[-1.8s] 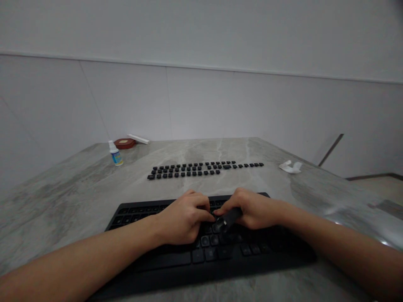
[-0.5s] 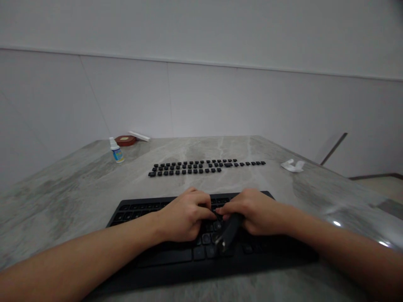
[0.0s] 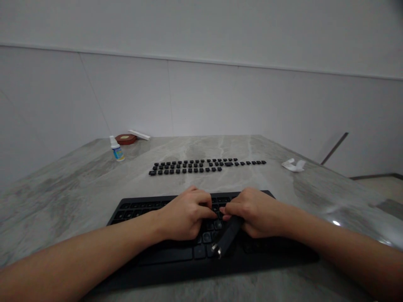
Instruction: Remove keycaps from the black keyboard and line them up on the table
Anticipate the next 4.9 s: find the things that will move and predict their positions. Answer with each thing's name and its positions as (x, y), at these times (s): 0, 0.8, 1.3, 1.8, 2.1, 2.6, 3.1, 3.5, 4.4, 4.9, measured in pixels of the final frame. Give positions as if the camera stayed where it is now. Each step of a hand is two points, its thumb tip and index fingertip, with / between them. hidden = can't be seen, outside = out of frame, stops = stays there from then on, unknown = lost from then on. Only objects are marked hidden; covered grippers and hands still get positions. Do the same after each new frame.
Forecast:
black keycap puller tool: (227, 237) (220, 241) (226, 218) (225, 208) (220, 219) (216, 225) (216, 228) (213, 230) (222, 216) (226, 208)
left hand: (199, 216)/(220, 220) (201, 216)/(219, 218) (201, 219)/(221, 219) (199, 220)/(208, 222) (203, 224)/(217, 223) (210, 229)/(226, 220) (206, 230)/(227, 219) (211, 231)/(227, 221) (202, 222)/(222, 224) (215, 222)/(221, 222)
right hand: (236, 220)/(226, 221) (239, 226)/(230, 224) (235, 219)/(235, 221) (231, 219)/(237, 218) (236, 216)/(236, 220) (237, 222)/(233, 224) (239, 224)/(231, 224) (240, 226)/(228, 222) (235, 219)/(236, 222) (231, 217)/(231, 217)

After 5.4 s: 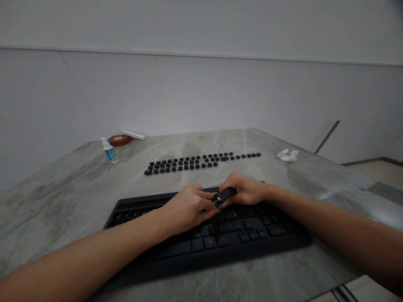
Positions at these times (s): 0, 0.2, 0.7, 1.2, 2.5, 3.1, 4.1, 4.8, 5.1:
black keycap puller tool: (224, 196) (222, 198) (224, 189) (227, 179) (240, 175) (250, 179) (231, 194) (245, 216) (245, 141)
small black keycap: hidden hidden hidden hidden hidden hidden hidden (222, 196) (230, 142)
left hand: (218, 211)/(213, 216) (218, 211)/(217, 214) (219, 211)/(222, 213) (220, 211)/(227, 210) (216, 206)/(222, 204) (214, 200)/(213, 192) (215, 203)/(212, 200) (213, 205)/(219, 194) (209, 197)/(214, 183)
right hand: (223, 207)/(227, 206) (224, 203)/(226, 205) (221, 201)/(216, 204) (224, 197)/(220, 202) (225, 188)/(221, 192) (228, 183)/(220, 183) (216, 202)/(215, 201) (224, 204)/(215, 193) (231, 150)/(230, 147)

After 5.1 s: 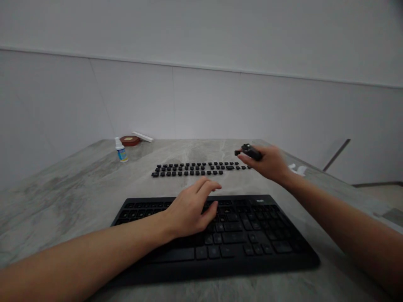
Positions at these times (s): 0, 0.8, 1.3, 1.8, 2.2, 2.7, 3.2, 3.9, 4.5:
black keycap puller tool: (252, 153) (232, 171) (234, 170) (235, 165) (234, 166) (234, 166) (238, 165) (232, 170) (232, 170)
small black keycap: (237, 153) (229, 166) (225, 171) stops
left hand: (214, 205)/(221, 192) (208, 205)/(220, 194) stops
right hand: (238, 160)/(237, 157) (230, 175)/(226, 170) (232, 173)/(227, 169) (233, 168)/(231, 166) (234, 169)/(232, 171) (234, 170)/(231, 170) (233, 166)/(232, 167) (229, 174)/(225, 172) (229, 174)/(226, 173)

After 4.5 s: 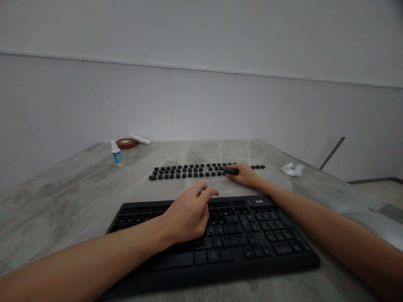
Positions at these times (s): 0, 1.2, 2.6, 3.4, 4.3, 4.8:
black keycap puller tool: (231, 171) (250, 188) (240, 259) (216, 241) (219, 242) (215, 224)
black keyboard: (205, 240) (191, 239) (182, 243) stops
left hand: (206, 207)/(219, 196) (191, 295)/(204, 198) (199, 220)/(202, 226) (201, 214)/(204, 217) stops
right hand: (228, 175)/(225, 174) (248, 201)/(251, 199) (215, 226)/(221, 227) (220, 227)/(211, 225) (218, 224)/(208, 223) (221, 222)/(208, 225)

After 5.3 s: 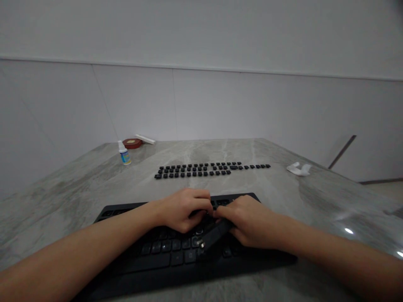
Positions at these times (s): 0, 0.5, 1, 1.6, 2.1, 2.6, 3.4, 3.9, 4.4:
black keycap puller tool: (214, 236) (218, 220) (221, 207) (224, 229) (231, 231) (252, 216) (221, 219) (242, 167) (237, 169)
left hand: (202, 214)/(212, 218) (205, 223)/(213, 226) (209, 221)/(214, 224) (210, 221)/(216, 226) (214, 223)/(221, 223) (214, 221)/(226, 211) (215, 199)/(214, 203) (208, 191)/(213, 188) (206, 191)/(212, 189)
right hand: (229, 226)/(217, 223) (225, 225)/(221, 227) (219, 219)/(223, 223) (226, 222)/(217, 224) (227, 219)/(223, 223) (229, 203)/(221, 205) (221, 209)/(218, 202) (241, 170)/(241, 171) (238, 173)/(236, 171)

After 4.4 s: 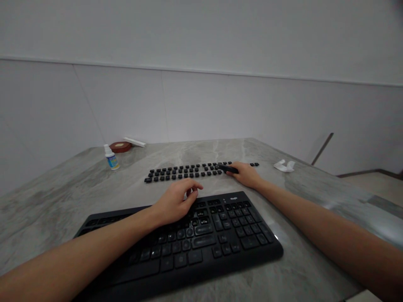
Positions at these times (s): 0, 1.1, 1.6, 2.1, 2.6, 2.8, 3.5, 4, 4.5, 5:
black keycap puller tool: (228, 169) (231, 166) (234, 162) (235, 163) (232, 166) (232, 166) (232, 166) (254, 160) (249, 190) (244, 216)
left hand: (196, 193)/(202, 191) (196, 194)/(203, 200) (195, 195)/(203, 201) (195, 195)/(203, 201) (195, 195)/(203, 201) (195, 196)/(203, 201) (195, 197)/(203, 202) (196, 200)/(205, 203) (202, 222)/(214, 220) (199, 223)/(205, 228)
right hand: (229, 173)/(227, 171) (231, 169)/(231, 170) (234, 166)/(233, 167) (234, 168)/(234, 169) (232, 170)/(233, 172) (232, 169)/(233, 172) (232, 170)/(232, 172) (236, 160)/(230, 170) (223, 197)/(237, 206) (224, 208)/(236, 211)

